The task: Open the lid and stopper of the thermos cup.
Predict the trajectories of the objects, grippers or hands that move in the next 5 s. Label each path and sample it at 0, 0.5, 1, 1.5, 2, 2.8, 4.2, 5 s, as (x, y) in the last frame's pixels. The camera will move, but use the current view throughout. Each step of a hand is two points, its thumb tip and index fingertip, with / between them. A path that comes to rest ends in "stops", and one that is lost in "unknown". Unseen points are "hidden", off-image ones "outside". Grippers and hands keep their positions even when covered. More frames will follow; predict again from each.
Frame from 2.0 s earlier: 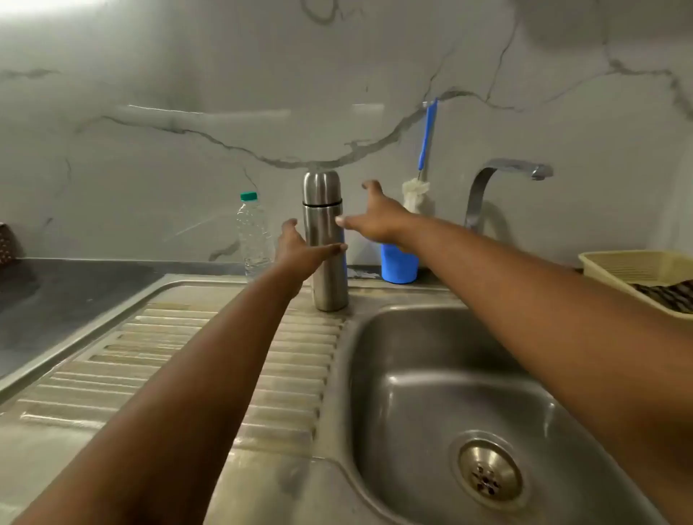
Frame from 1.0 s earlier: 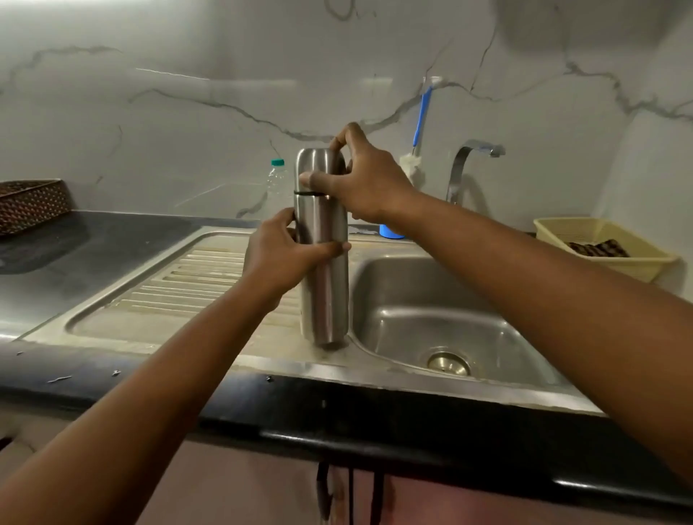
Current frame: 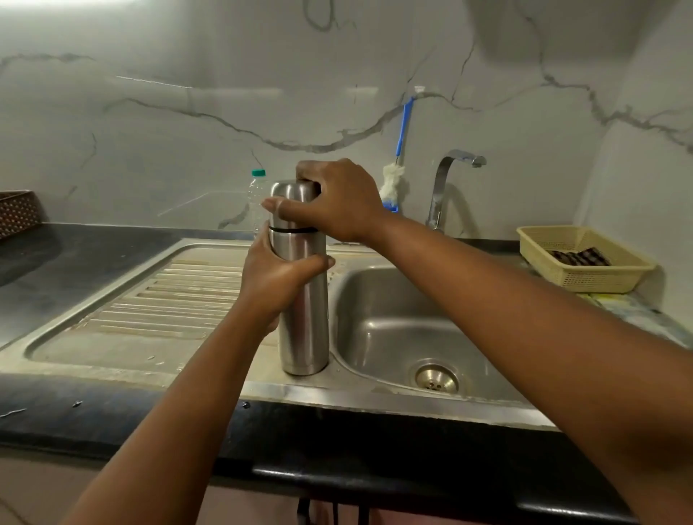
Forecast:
steel thermos lid: (293, 205) (295, 207) (297, 210) (284, 212) (282, 214) (280, 201) hidden hidden
left hand: (330, 260)/(304, 227) (342, 261)/(317, 231) (332, 265)/(306, 234) (322, 264)/(291, 232) stops
right hand: (265, 197)/(307, 200) (274, 192)/(299, 185) (279, 206)/(255, 198) (230, 185)/(240, 184) (240, 231)/(271, 188) (246, 208)/(274, 172) (242, 199)/(281, 199) (250, 225)/(286, 203)

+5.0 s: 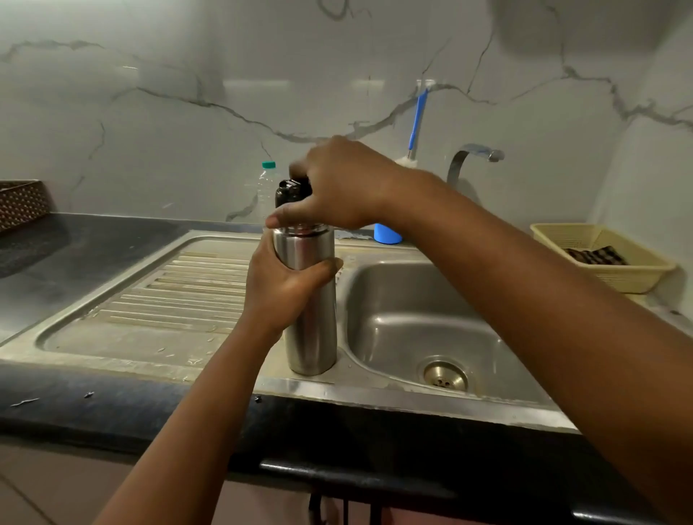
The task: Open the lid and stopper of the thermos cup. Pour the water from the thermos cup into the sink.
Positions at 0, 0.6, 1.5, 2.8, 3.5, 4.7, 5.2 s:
steel thermos body: (309, 300) (307, 295) (305, 283) (305, 283) (367, 277) (366, 294) (364, 294)
black thermos stopper: (296, 195) (296, 198) (342, 234) hidden hidden (320, 258) (320, 258)
left hand: (335, 262)/(303, 226) (336, 262)/(302, 225) (337, 264)/(307, 226) (329, 301)/(287, 246) (379, 310)/(379, 238) (380, 317)/(392, 256) (376, 317)/(392, 258)
right hand: (265, 217)/(301, 196) (292, 200)/(266, 185) (330, 254)/(335, 231) (287, 276)/(293, 243) (424, 279)/(440, 205) (527, 295)/(531, 294) (526, 293)/(529, 291)

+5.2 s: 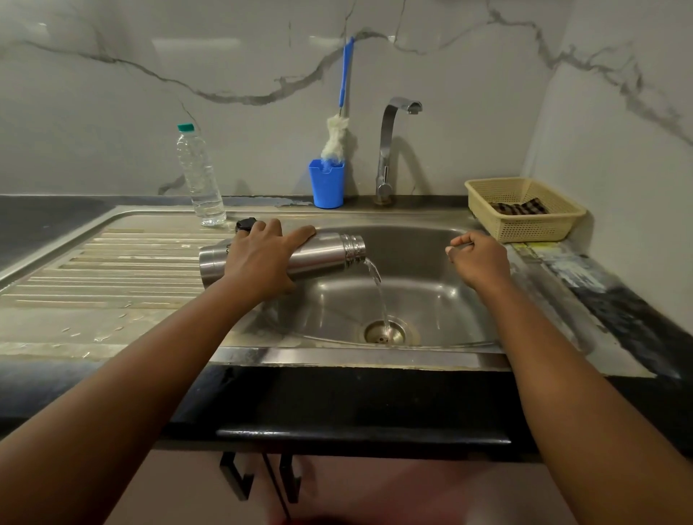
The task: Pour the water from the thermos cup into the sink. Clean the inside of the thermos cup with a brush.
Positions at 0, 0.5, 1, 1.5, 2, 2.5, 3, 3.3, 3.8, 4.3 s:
steel thermos body: (284, 258) (280, 255) (276, 254) (280, 246) (292, 247) (300, 258) (291, 203) (304, 184) (293, 152) (300, 172)
left hand: (299, 279)/(311, 219) (293, 278)/(309, 218) (287, 275)/(310, 218) (290, 267)/(317, 214) (295, 260)/(336, 225) (307, 269)/(343, 227) (320, 215)/(282, 179) (330, 192)/(297, 164) (321, 152)/(288, 132) (324, 177)/(296, 159)
right hand: (448, 246)/(451, 244) (449, 247)/(452, 245) (449, 247)/(452, 245) (449, 247)/(452, 245) (448, 248)/(450, 246) (442, 251)/(444, 252) (431, 260)/(432, 262) (376, 188)/(373, 191) (346, 94)/(339, 88) (345, 82)/(332, 82)

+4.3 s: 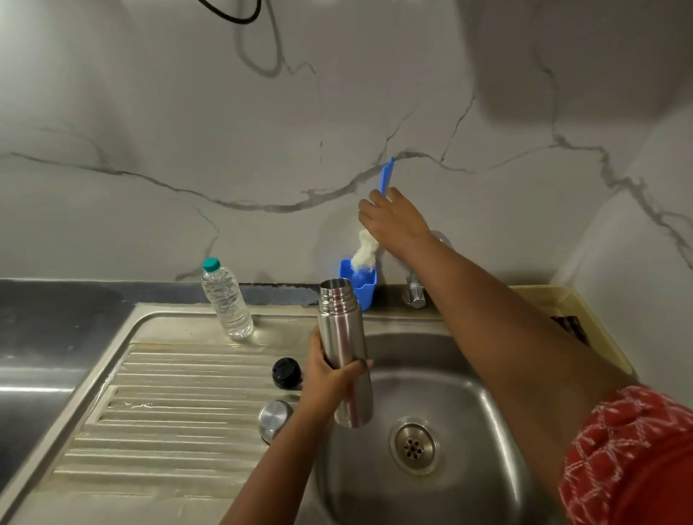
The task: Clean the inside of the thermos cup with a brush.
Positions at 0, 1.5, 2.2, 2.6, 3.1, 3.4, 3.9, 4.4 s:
steel thermos body: (345, 353) (357, 369) (354, 382) (362, 388) (370, 395) (371, 400) (366, 401) (364, 406)
blue and white bottle brush: (370, 231) (400, 258) (439, 335) (437, 380) (438, 394) (440, 399) (442, 406) (438, 411)
left hand: (372, 367)/(337, 327) (378, 368)/(335, 342) (379, 364)/(347, 354) (382, 378)/(350, 361) (381, 384)/(368, 364) (386, 378)/(360, 358) (376, 385)/(362, 370) (374, 385)/(355, 372)
right hand: (385, 217)/(370, 208) (415, 270)/(414, 257) (456, 346)/(456, 345) (459, 401)/(451, 399) (458, 418)/(451, 415) (457, 426)/(451, 424) (460, 435)/(453, 433) (456, 440)/(448, 438)

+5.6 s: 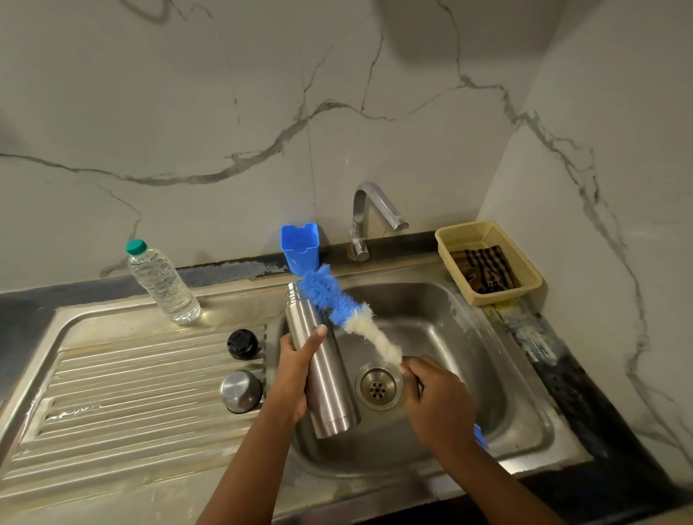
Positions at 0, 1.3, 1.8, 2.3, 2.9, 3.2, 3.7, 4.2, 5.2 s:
steel thermos body: (319, 360) (319, 362) (316, 362) (305, 341) (295, 336) (304, 335) (319, 335) (333, 349) (317, 333)
blue and white bottle brush: (389, 351) (391, 362) (397, 369) (407, 402) (396, 396) (412, 381) (393, 388) (399, 373) (393, 389)
left hand: (329, 332)/(311, 328) (326, 341)/(308, 321) (331, 344)/(305, 318) (318, 333)/(297, 313) (325, 343)/(303, 321) (315, 331)/(296, 320) (302, 321)/(273, 333) (311, 307)/(311, 307) (302, 301)/(288, 307)
right hand: (406, 370)/(400, 371) (408, 381)/(402, 380) (417, 391)/(407, 386) (422, 419)/(417, 424) (410, 425)/(402, 416) (426, 409)/(418, 399) (412, 416)/(403, 400) (413, 392)/(411, 404) (405, 414)/(399, 415)

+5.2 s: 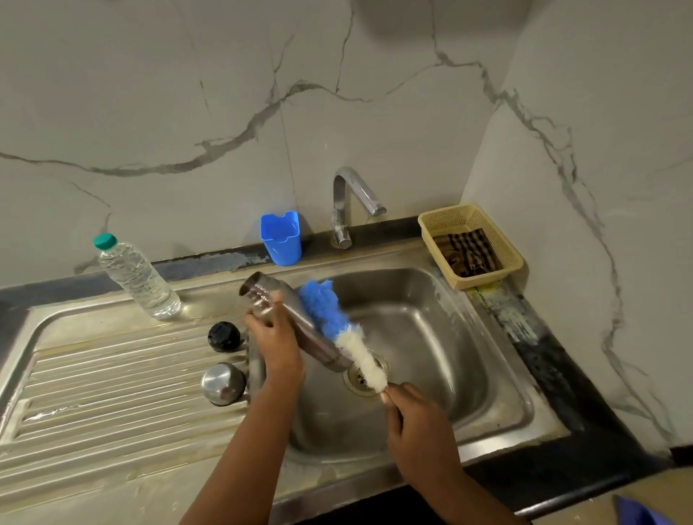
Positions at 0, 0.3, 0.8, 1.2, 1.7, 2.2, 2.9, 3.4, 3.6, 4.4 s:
steel thermos body: (297, 323) (309, 312) (304, 296) (322, 318) (329, 307) (324, 330) (278, 307) (289, 308) (280, 303) (292, 323)
blue and white bottle brush: (374, 375) (392, 379) (394, 349) (377, 355) (389, 381) (403, 357) (406, 359) (403, 360) (404, 363) (313, 204)
left hand: (279, 291)/(268, 297) (302, 290)/(284, 276) (302, 275)/(281, 259) (306, 274)/(300, 266) (354, 301)/(327, 268) (322, 366)/(336, 318) (253, 329)/(227, 299) (256, 319)/(243, 314) (249, 315)/(239, 314) (296, 330)/(273, 308)
right hand: (386, 399)/(380, 401) (401, 402)/(392, 405) (405, 363)/(401, 375) (382, 374)/(384, 395) (400, 401)/(395, 413) (416, 378)/(409, 377) (414, 373)/(404, 379) (411, 377)/(402, 385) (415, 385)/(402, 390) (325, 208)/(321, 200)

